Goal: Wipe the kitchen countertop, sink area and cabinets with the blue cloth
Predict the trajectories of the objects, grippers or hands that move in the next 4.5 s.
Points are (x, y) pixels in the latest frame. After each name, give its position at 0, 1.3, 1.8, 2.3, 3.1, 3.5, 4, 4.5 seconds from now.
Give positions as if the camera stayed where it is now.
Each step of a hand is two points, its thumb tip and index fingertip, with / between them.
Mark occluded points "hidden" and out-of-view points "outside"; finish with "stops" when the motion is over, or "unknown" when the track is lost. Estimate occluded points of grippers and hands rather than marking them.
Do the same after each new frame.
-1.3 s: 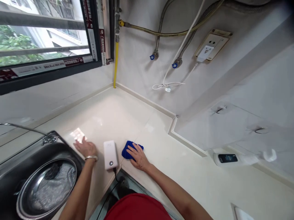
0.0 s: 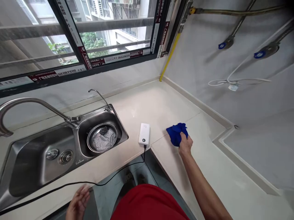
blue cloth: (177, 133) (123, 153) (129, 146) (99, 170) (20, 217) (61, 178) (117, 147) (130, 125)
left hand: (84, 194)/(84, 188) (126, 152)/(121, 144) (133, 145)/(130, 138) (100, 169)/(97, 162) (24, 206)/(13, 214) (71, 170)/(59, 174) (119, 149)/(119, 144) (130, 125)/(132, 121)
right hand: (180, 132)/(179, 129) (176, 140)/(171, 136) (175, 140)/(171, 136) (176, 142)/(172, 138) (175, 141)/(173, 138) (175, 140)/(172, 137) (175, 139)/(172, 137) (174, 138)/(171, 136)

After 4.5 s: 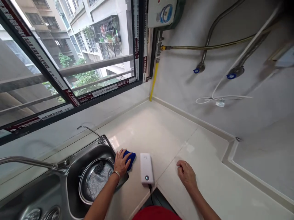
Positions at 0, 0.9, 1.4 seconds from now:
blue cloth: (128, 159) (112, 131) (116, 138)
left hand: (129, 159)/(131, 153) (113, 130)/(112, 127) (118, 138)/(117, 134)

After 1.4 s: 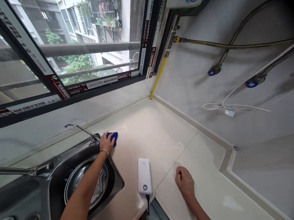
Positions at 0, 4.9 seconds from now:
blue cloth: (112, 138) (99, 113)
left hand: (114, 138)/(113, 134) (103, 119)/(110, 113)

